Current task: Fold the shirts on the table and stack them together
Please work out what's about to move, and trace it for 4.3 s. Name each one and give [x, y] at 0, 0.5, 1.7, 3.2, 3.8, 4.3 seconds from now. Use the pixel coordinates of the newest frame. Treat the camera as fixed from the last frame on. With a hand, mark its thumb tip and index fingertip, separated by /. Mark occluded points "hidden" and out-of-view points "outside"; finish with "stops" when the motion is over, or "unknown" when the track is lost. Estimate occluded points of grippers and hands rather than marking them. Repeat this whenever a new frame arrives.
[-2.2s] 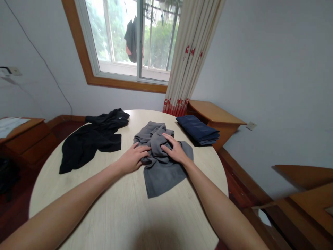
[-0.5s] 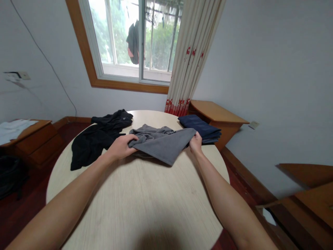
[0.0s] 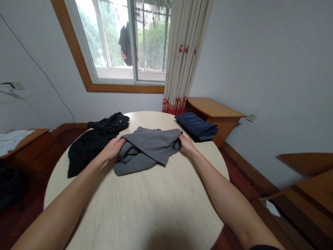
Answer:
gray printed T-shirt: [149, 147] hidden [141, 183] [148, 190] [143, 186] [144, 187]
left hand: [129, 136]/[129, 141] [91, 126]/[107, 136] [98, 125]/[94, 122] [143, 158]/[144, 152] [88, 128]/[87, 124] [128, 143]/[129, 137]

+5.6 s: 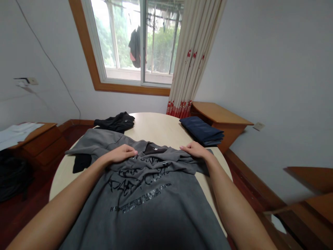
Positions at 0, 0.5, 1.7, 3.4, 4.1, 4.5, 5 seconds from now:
gray printed T-shirt: [146, 191] [148, 194] [147, 168] [164, 168] [159, 178] [158, 180] [155, 180]
black shirt: [112, 124] [112, 124] [112, 124] [112, 124] [112, 124] [112, 124] [85, 153]
left hand: [139, 153]/[135, 160] [141, 153]/[142, 144] [121, 104]/[118, 102] [160, 149]/[157, 142] [152, 162]/[151, 156] [150, 172]/[147, 161] [106, 156]/[102, 151]
right hand: [179, 146]/[191, 154] [174, 153]/[177, 156] [188, 101]/[189, 99] [189, 121]/[191, 117] [177, 151]/[174, 151] [184, 152]/[181, 154] [188, 152]/[185, 155]

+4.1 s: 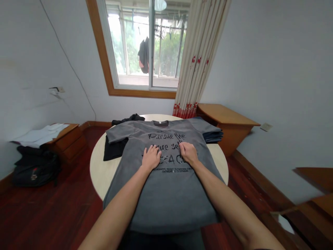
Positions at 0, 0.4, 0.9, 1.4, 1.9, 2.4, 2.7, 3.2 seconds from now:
black shirt: [114, 147] [114, 147] [110, 145] [105, 144] [100, 145] [104, 146] stops
left hand: [161, 153]/[159, 149] [159, 161]/[156, 153] [125, 148]/[121, 144] [126, 143]/[120, 141] [123, 142]/[121, 142] [153, 157]/[152, 151] [152, 162]/[149, 154] [156, 135]/[152, 132]
right hand: [181, 145]/[178, 146] [186, 146]/[184, 148] [190, 146]/[188, 149] [191, 146]/[188, 150] [190, 147]/[188, 151] [179, 153]/[178, 151] [179, 157]/[179, 153] [165, 135]/[165, 131]

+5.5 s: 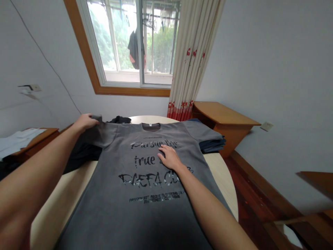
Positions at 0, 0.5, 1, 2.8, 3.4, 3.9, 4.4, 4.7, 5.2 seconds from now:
gray printed T-shirt: [148, 182] [148, 181] [146, 181] [156, 179] [154, 176] [154, 175] [153, 171] stops
left hand: [103, 122]/[97, 122] [121, 132]/[114, 132] [117, 128]/[114, 127] [143, 147]/[143, 142] stops
right hand: [159, 154]/[158, 149] [159, 155]/[158, 149] [158, 155]/[157, 149] [210, 130]/[215, 130] [193, 120]/[196, 113] [182, 128]/[184, 129] [179, 126]/[181, 126] [183, 124]/[185, 122] [169, 133]/[167, 132]

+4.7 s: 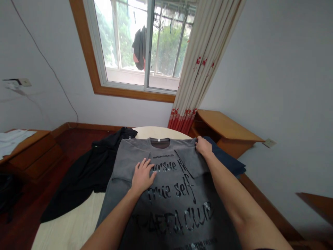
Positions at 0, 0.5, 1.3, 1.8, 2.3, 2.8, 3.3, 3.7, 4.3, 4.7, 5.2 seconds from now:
gray printed T-shirt: [168, 200] [167, 201] [166, 199] [167, 208] [162, 208] [160, 200] [163, 218] [161, 224] [170, 232] [180, 229] [174, 208]
left hand: [154, 171]/[154, 165] [155, 171]/[154, 165] [155, 171]/[155, 165] [155, 172]/[155, 165] [144, 160]/[139, 152] [143, 156]/[139, 148] [144, 201]/[143, 186] [107, 221]/[100, 205] outside/[133, 224] outside/[165, 233] [151, 163]/[148, 154]
right hand: [196, 143]/[197, 140] [180, 152]/[178, 150] [182, 148]/[184, 142] [176, 166]/[176, 158] [173, 161]/[176, 154] [170, 158]/[174, 150] [183, 183]/[181, 175] [196, 186]/[191, 184] [194, 187]/[191, 189] [194, 189]/[191, 190] [190, 192]/[187, 191]

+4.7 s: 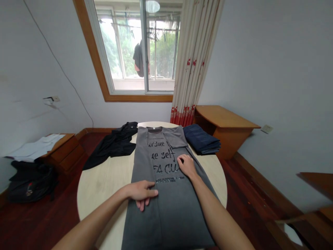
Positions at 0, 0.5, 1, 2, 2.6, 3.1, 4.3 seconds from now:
gray printed T-shirt: [165, 181] [164, 173] [163, 174] [164, 171] [164, 168] [159, 169] [160, 163]
left hand: [157, 192]/[155, 183] [148, 145]/[146, 140] [148, 138]/[146, 139] [150, 134]/[147, 131] [152, 163]/[151, 153] [144, 177]/[146, 166] [149, 160]/[150, 154]
right hand: [178, 159]/[177, 160] [175, 161]/[173, 161] [175, 160]/[173, 160] [174, 159]/[172, 159] [164, 156]/[163, 152] [161, 154]/[161, 149] [159, 138]/[160, 135]

